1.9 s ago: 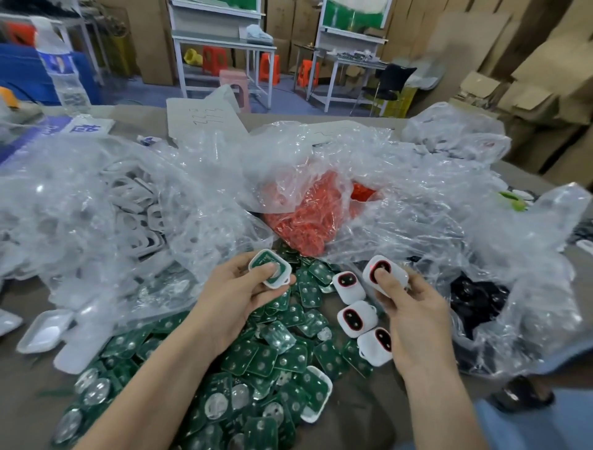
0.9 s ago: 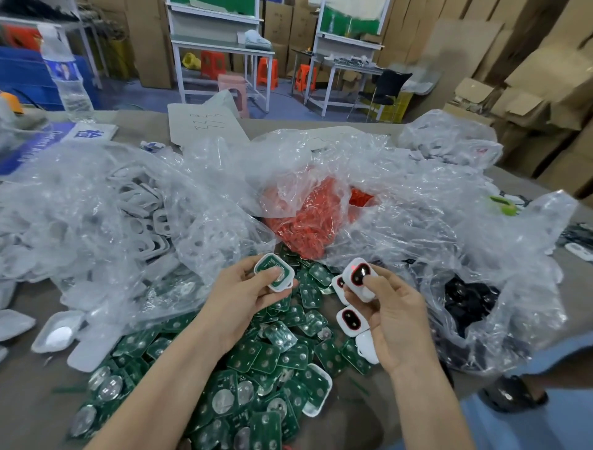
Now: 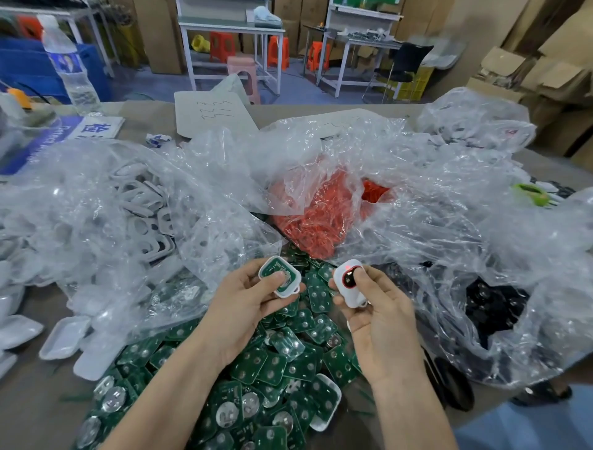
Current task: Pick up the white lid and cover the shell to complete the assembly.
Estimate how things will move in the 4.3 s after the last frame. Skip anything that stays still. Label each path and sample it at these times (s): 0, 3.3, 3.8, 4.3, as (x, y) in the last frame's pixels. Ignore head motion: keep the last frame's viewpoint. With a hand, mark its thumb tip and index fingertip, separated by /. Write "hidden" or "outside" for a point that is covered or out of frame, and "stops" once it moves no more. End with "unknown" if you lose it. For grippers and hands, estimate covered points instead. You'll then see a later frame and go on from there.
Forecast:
white device with red-ringed black lens: (350, 283) (58, 382) stops
plain white lid: hidden (257, 261) (301, 277) (301, 279)
right hand: (350, 271)/(351, 270) (265, 262)/(256, 236) (301, 293)/(302, 255) (297, 296)/(302, 259)

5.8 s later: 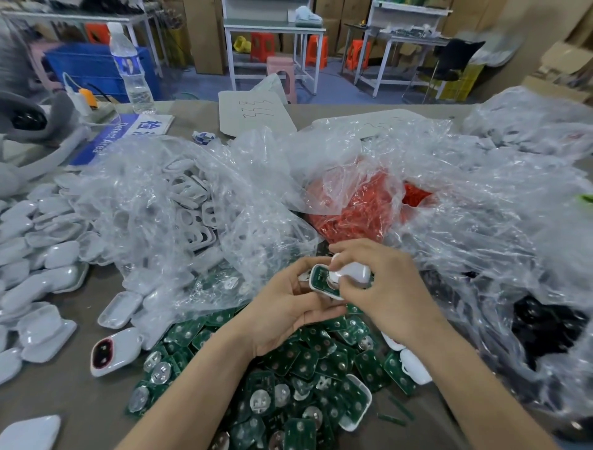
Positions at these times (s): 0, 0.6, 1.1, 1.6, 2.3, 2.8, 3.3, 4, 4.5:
plain white lid: (353, 273) (352, 264) (331, 279) (335, 277) (333, 277) (335, 275) (335, 277) (336, 274) (331, 280)
left hand: (334, 304)/(339, 267) (332, 301)/(338, 266) (326, 289)/(342, 266) (328, 277)/(337, 254) (329, 281)/(335, 257) (326, 274)/(335, 254) (331, 278)/(340, 254) (327, 269)/(338, 255) (325, 268)/(336, 271)
right hand: (340, 279)/(328, 266) (344, 284)/(345, 248) (327, 297)/(324, 267) (332, 293)/(334, 265) (331, 293)/(330, 272) (336, 288)/(334, 262) (343, 277)/(343, 258) (345, 271)/(344, 272) (337, 275)/(335, 276)

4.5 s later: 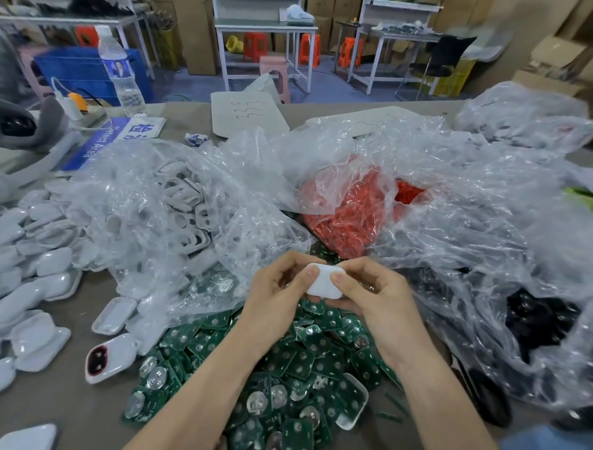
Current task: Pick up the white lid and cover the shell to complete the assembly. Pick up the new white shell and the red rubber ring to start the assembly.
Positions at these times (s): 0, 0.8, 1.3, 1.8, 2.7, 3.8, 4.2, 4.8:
white shell with green circuit board: (325, 282) (326, 277) (326, 279) (351, 294) (366, 305) (386, 302) (360, 309) (388, 311)
plain white lid: (325, 280) (324, 275) (325, 278) (359, 293) hidden hidden hidden hidden
left hand: (318, 268)/(330, 270) (316, 272)/(319, 274) (313, 264)/(331, 267) (355, 297)/(362, 295) (376, 312)/(395, 287) (344, 301)/(350, 281) (364, 317)/(374, 304) (203, 236)/(215, 230)
right hand: (331, 274)/(328, 276) (326, 281)/(323, 266) (334, 270)/(321, 280) (354, 305)/(361, 300) (389, 325)/(395, 301) (396, 301)/(393, 288) (370, 308)/(365, 295) (400, 298)/(405, 288)

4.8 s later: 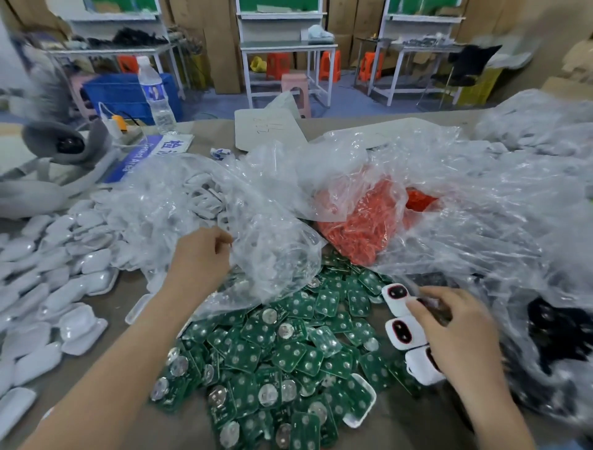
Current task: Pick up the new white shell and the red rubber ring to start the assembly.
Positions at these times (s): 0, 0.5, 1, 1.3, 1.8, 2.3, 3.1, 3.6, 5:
white shell with green circuit board: (399, 315) (424, 317) stops
white shell with two holes: hidden hidden hidden (315, 238) (309, 255) (303, 253) (309, 254) (310, 253) (316, 254)
left hand: (223, 239)/(234, 235) (220, 242)/(223, 242) (258, 182)/(266, 196) (301, 214)/(318, 222) (314, 236)/(325, 235) (295, 230)/(325, 242) (300, 232)/(329, 240) (302, 237)/(326, 239) (314, 248)/(332, 251)
right hand: (409, 303)/(415, 293) (438, 198)/(423, 192) (417, 210)/(411, 217) (426, 187)/(421, 185) (319, 236)/(312, 227) (314, 250)/(310, 230) (307, 250)/(304, 231) (308, 250)/(305, 233) (325, 252)/(321, 254)

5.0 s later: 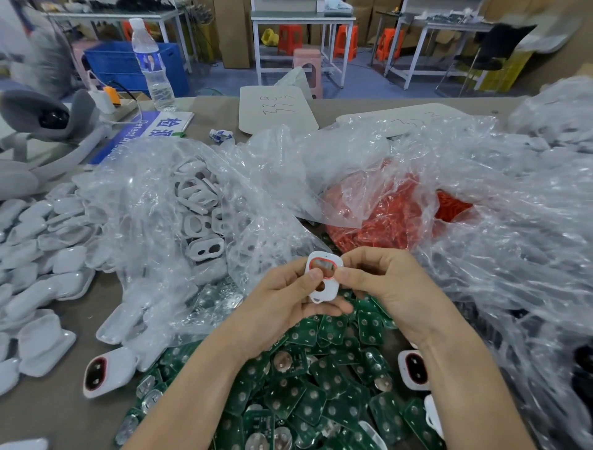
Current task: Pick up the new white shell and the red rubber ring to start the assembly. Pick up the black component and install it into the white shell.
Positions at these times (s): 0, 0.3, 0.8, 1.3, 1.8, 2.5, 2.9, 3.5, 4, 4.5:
white shell with two holes: (323, 276) (321, 275) (322, 276) (325, 281) (342, 288) (371, 310) (368, 303) (375, 310) (380, 310) (385, 310)
red rubber ring: (322, 266) (321, 265) (323, 266) (327, 271) (344, 280) (375, 302) (373, 294) (381, 305) (386, 306) (390, 306)
black oval component: hidden hidden hidden hidden hidden (428, 299) (397, 298) (380, 304) (385, 305) (391, 305)
left hand: (321, 268)/(342, 270) (321, 272)/(340, 273) (325, 271)/(343, 271) (331, 273)/(346, 260) (351, 307)/(364, 255) (384, 328)/(390, 262) (376, 320)/(386, 260) (374, 319)/(389, 263) (378, 315)/(396, 264) (384, 319)/(391, 262)
right hand: (335, 275)/(330, 275) (329, 274)/(327, 274) (327, 260)/(326, 272) (358, 237)/(355, 245) (559, 380)/(568, 382) (433, 310)/(426, 295) (403, 308)/(400, 294) (382, 305)/(390, 290) (385, 313)/(386, 301) (382, 313)/(400, 297)

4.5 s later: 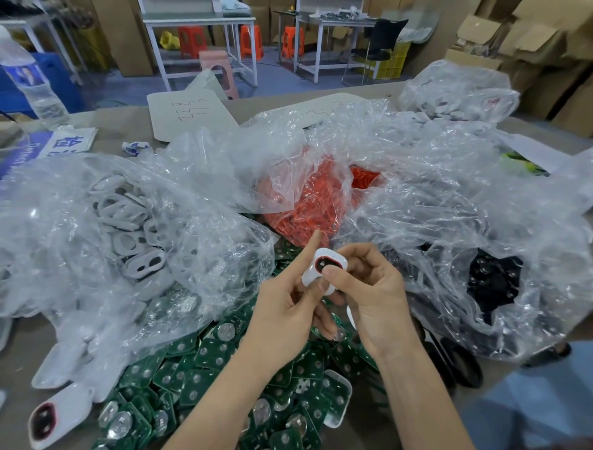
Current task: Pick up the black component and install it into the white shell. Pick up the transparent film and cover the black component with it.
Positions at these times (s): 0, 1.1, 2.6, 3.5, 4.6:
white shell with two holes: (324, 270) (305, 271) (306, 267) (299, 266) (308, 274)
red rubber ring: (328, 265) (300, 277) (301, 273) (294, 272) (303, 279)
black oval component: (328, 264) (301, 277) (302, 273) (295, 272) (303, 279)
small white button: hidden hidden hidden (346, 268) (315, 268)
left hand: (326, 279)/(322, 230) (304, 269)/(321, 258) (301, 270)/(321, 254) (292, 270)/(310, 256) (307, 277)/(326, 262)
right hand: (321, 271)/(334, 255) (393, 151)/(391, 151) (376, 102)/(372, 98) (360, 281)/(350, 266) (314, 268)/(324, 269)

